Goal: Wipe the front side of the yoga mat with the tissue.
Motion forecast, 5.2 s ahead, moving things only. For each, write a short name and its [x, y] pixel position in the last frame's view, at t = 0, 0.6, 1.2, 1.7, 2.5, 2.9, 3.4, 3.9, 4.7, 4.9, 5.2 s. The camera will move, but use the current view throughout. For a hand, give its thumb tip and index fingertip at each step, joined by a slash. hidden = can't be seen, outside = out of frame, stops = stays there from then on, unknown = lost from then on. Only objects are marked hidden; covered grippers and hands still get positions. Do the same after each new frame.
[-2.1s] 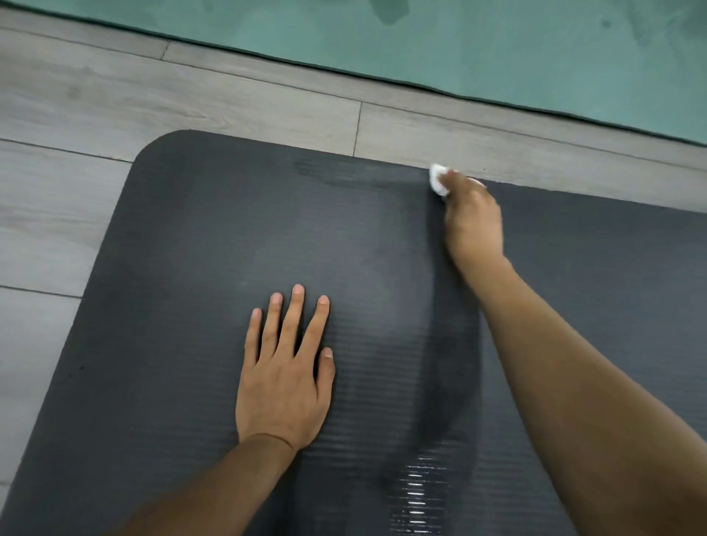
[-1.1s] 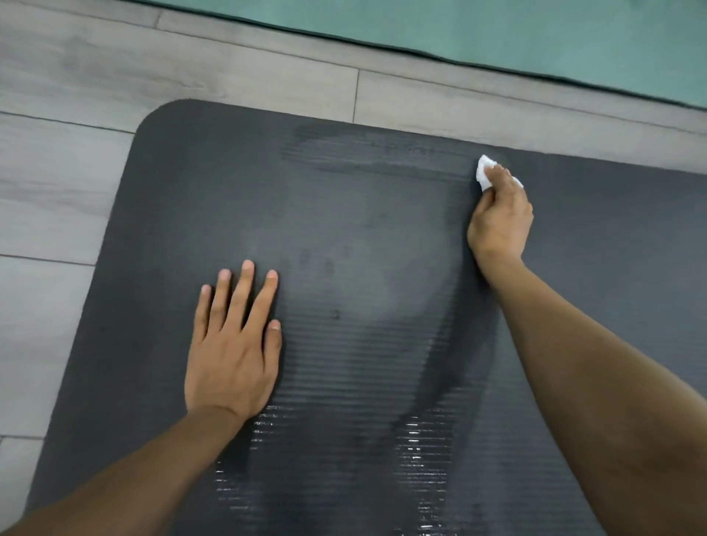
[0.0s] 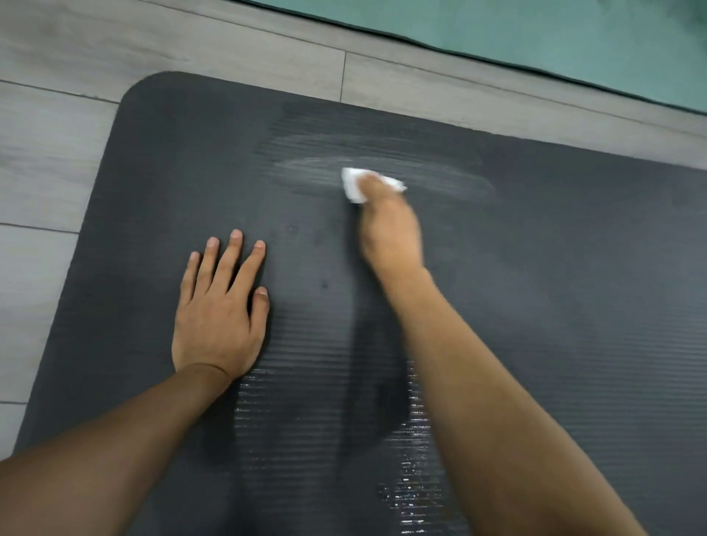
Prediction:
white folded tissue: [365, 183] [336, 206] [317, 231] [267, 246] [460, 269] [277, 280] [449, 313] [497, 355] [442, 366] [443, 381] [305, 400]
left hand: [257, 287]/[252, 243] [252, 286]/[250, 243] [243, 284]/[219, 234] [239, 282]/[222, 239] [205, 521]/[180, 463] [207, 513]/[182, 456] [212, 515]/[182, 456] [210, 515]/[184, 456] outside/[183, 475] outside/[182, 473] outside/[185, 480]
right hand: [369, 196]/[360, 183] [345, 223]/[335, 205] [328, 256]/[319, 230] [260, 277]/[261, 247] [466, 294]/[458, 264] [285, 306]/[273, 282] [440, 333]/[432, 312] [497, 382]/[490, 345] [439, 394]/[431, 353] [429, 407]/[427, 374] [309, 437]/[305, 388]

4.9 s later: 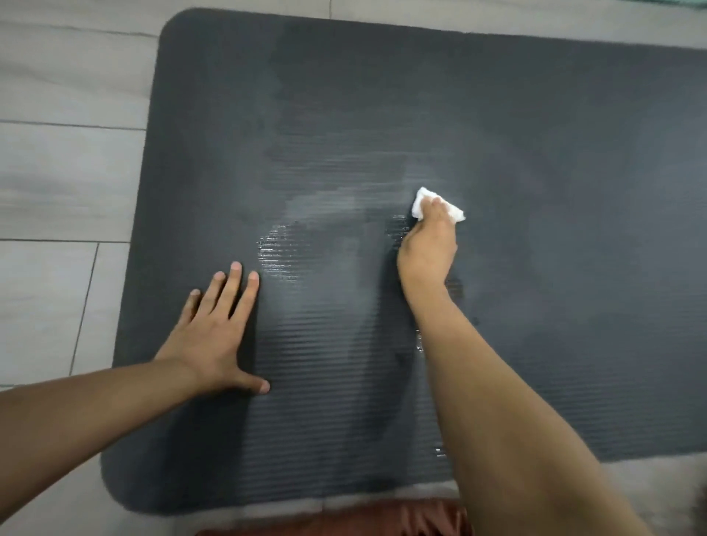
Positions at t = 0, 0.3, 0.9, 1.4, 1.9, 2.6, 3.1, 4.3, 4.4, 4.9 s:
white folded tissue: [434, 204] [330, 228] [255, 256] [256, 244] [457, 251] [394, 304] [481, 332] [513, 390] [511, 391] [503, 421]
left hand: [278, 388]/[248, 267] [277, 387]/[251, 268] [274, 389]/[228, 284] [274, 386]/[229, 283] [276, 380]/[268, 295] [273, 385]/[266, 295] [272, 385]/[268, 296] [284, 446]/[309, 339] stops
right hand: [425, 224]/[422, 207] [336, 255]/[329, 222] [260, 281]/[250, 256] [261, 267]/[251, 242] [454, 272]/[447, 254] [390, 322]/[385, 299] [480, 347]/[475, 321] [525, 417]/[510, 390] [519, 420]/[507, 403] [517, 429]/[514, 424]

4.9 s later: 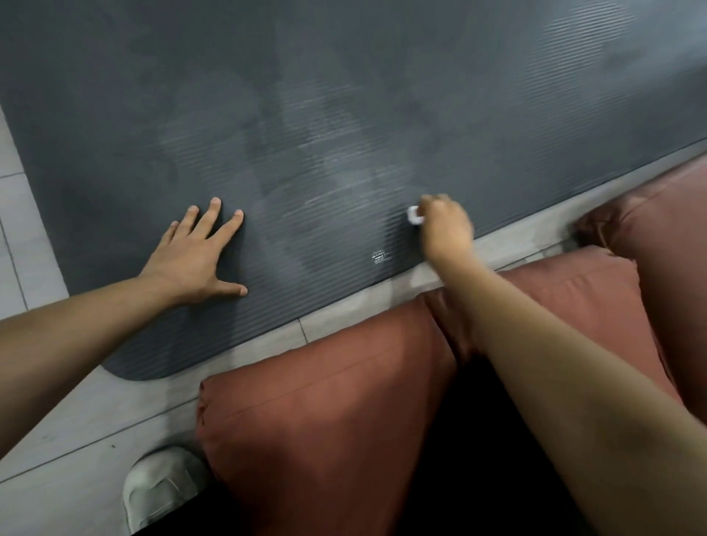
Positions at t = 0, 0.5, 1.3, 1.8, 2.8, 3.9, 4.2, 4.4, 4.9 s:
white folded tissue: [415, 216] [325, 260] [388, 231] [256, 227] outside outside outside outside outside
left hand: [252, 291]/[239, 204] [251, 291]/[238, 207] [228, 302]/[230, 219] [157, 221]/[156, 187] [68, 71]/[34, 41] [81, 82]/[40, 46] [75, 76]/[35, 42] stops
right hand: [425, 215]/[424, 216] [341, 257]/[332, 255] [399, 239]/[393, 237] [269, 236]/[259, 230] outside outside outside outside outside

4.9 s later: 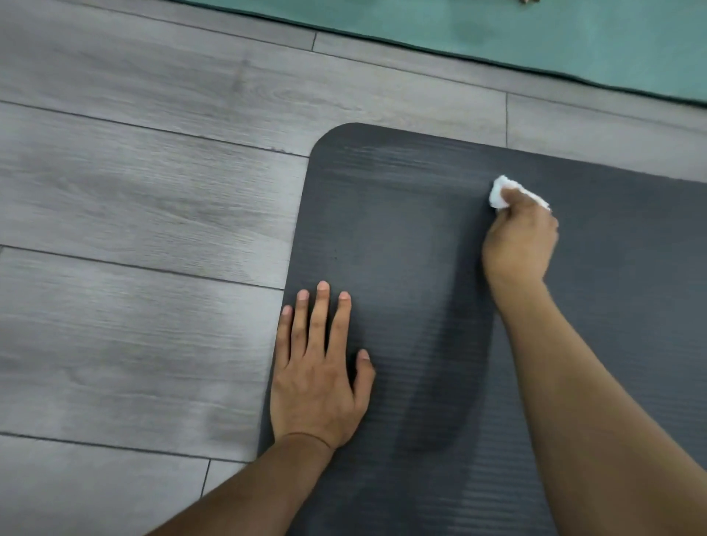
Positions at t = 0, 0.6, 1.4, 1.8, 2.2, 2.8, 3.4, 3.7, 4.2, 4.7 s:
white folded tissue: [510, 193] [497, 228] [295, 226] [507, 269] [377, 272] [358, 299] [350, 326] [515, 385] [408, 369] [523, 400]
left hand: [356, 350]/[337, 297] [357, 352]/[338, 297] [343, 491]/[343, 422] [345, 485]/[341, 418] [343, 487]/[341, 420] [343, 486]/[341, 420] [341, 485]/[339, 421] [335, 489]/[332, 456] outside outside/[318, 534]
right hand: [513, 217]/[505, 209] [502, 257]/[495, 224] [303, 257]/[286, 248] [507, 299]/[497, 276] [383, 290]/[364, 269] [366, 322]/[350, 299] [361, 352]/[346, 323] [538, 431]/[534, 415] [413, 400]/[399, 394] [520, 421]/[494, 405]

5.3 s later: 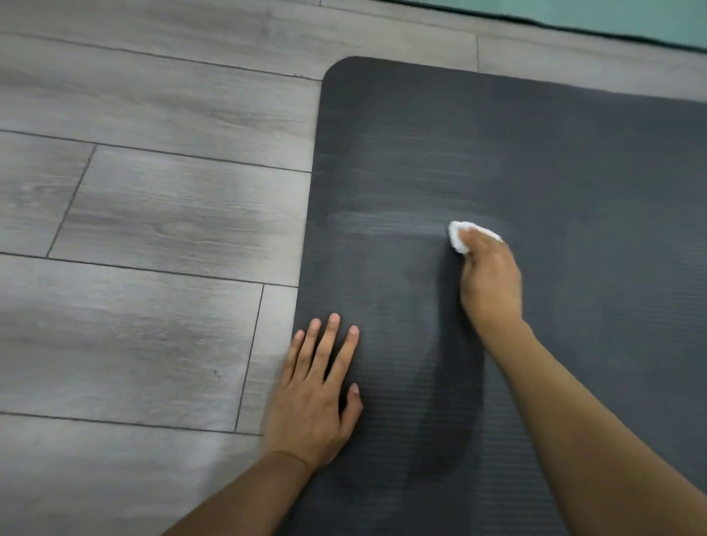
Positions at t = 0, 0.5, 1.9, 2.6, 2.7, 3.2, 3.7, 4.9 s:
white folded tissue: [466, 235] [335, 254] [310, 300] [340, 340] [439, 342] [319, 368] [327, 385] [521, 417]
left hand: [351, 385]/[348, 329] [351, 383]/[346, 332] [335, 502]/[324, 414] [340, 504]/[331, 414] [341, 504]/[332, 414] outside/[314, 489] outside/[311, 490] outside/[313, 524]
right hand: [471, 253]/[454, 234] [340, 272]/[327, 256] [323, 323]/[303, 314] [346, 364]/[328, 342] [440, 363]/[421, 342] [329, 396]/[303, 380] [340, 415]/[317, 397] [553, 446]/[524, 432]

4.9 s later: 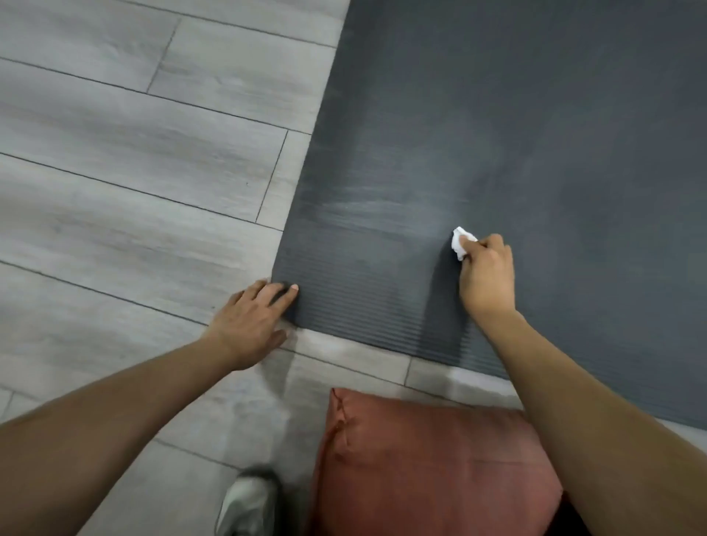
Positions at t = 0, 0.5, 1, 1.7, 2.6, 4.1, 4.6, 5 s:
white folded tissue: [462, 242] [274, 236] [336, 158] [303, 138] [280, 237] [339, 278] [290, 300] [440, 300]
left hand: [292, 324]/[296, 278] [272, 322]/[276, 300] [279, 307]/[281, 289] [302, 277]/[306, 255] [276, 328]/[270, 306] [287, 324]/[276, 289] stops
right hand: [480, 263]/[462, 255] [282, 238]/[282, 231] [348, 160]/[345, 159] [311, 140]/[315, 140] [287, 246]/[282, 239] [360, 294]/[354, 286] [296, 311]/[295, 297] [443, 303]/[447, 309]

